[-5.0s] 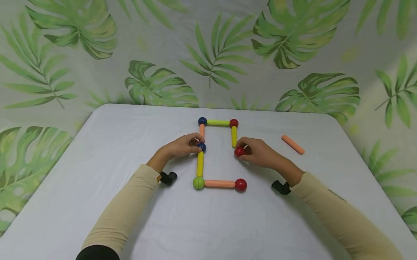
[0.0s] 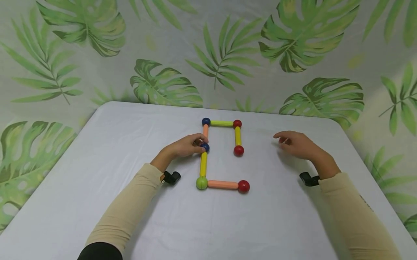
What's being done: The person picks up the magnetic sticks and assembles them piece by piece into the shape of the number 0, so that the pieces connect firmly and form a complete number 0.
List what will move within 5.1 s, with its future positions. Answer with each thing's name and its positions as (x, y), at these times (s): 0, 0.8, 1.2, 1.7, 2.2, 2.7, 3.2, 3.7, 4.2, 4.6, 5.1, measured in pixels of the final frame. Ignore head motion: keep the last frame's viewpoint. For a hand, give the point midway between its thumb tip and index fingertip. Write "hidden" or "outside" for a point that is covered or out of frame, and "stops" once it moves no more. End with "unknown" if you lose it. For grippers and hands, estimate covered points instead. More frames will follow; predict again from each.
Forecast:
orange magnetic stick: hidden (295, 148) (294, 147) (273, 156) (269, 160) (258, 159) (252, 157) (245, 163) (243, 167) (242, 167) (242, 164)
right hand: (278, 141) (293, 143) (290, 141) (269, 148) (266, 152) (258, 150) (254, 148) (247, 154) (245, 159) (245, 162) (244, 157)

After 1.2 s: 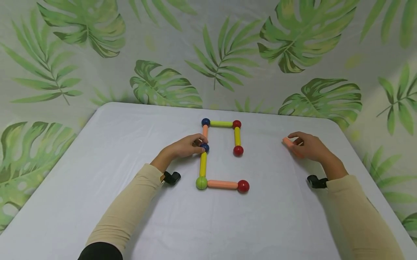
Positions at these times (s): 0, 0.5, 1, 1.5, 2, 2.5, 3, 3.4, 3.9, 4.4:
red magnetic ball: (238, 151) (238, 151) (238, 151) (238, 151) (238, 151) (238, 151) (238, 151) (238, 151) (239, 147) (241, 141)
orange magnetic stick: (293, 147) (272, 156) (269, 160) (258, 159) (251, 156) (244, 162) (243, 167) (242, 167) (241, 164) (243, 155)
magnetic stick and ball frame: (204, 153) (204, 153) (204, 153) (204, 153) (204, 153) (204, 153) (204, 153) (204, 153) (206, 150) (209, 143)
left hand: (209, 147) (209, 147) (209, 146) (209, 147) (209, 146) (209, 146) (208, 146) (209, 146) (211, 144) (213, 136)
right hand: (289, 141) (269, 148) (266, 152) (257, 150) (254, 148) (246, 154) (244, 159) (245, 162) (244, 157) (245, 150)

